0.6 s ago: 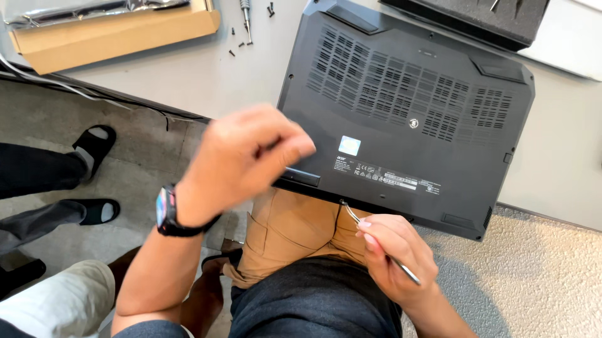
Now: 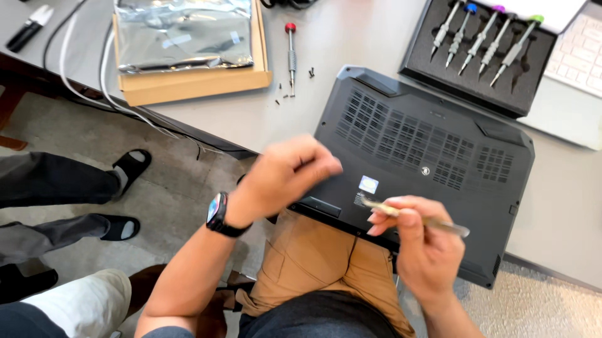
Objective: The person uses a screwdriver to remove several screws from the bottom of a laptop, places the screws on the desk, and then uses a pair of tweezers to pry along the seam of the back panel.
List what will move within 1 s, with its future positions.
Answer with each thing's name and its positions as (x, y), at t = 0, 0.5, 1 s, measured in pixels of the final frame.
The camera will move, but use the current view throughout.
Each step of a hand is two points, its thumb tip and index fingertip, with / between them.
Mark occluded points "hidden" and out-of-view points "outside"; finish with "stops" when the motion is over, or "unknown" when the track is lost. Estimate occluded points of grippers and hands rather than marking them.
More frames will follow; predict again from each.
metal tweezers: (415, 217) (344, 25) (304, 49)
left hand: (334, 165)/(323, 171) (290, 103)/(287, 94) (275, 100)/(271, 97)
right hand: (406, 214)/(391, 204) (335, 31)/(337, 53) (311, 78)/(313, 70)

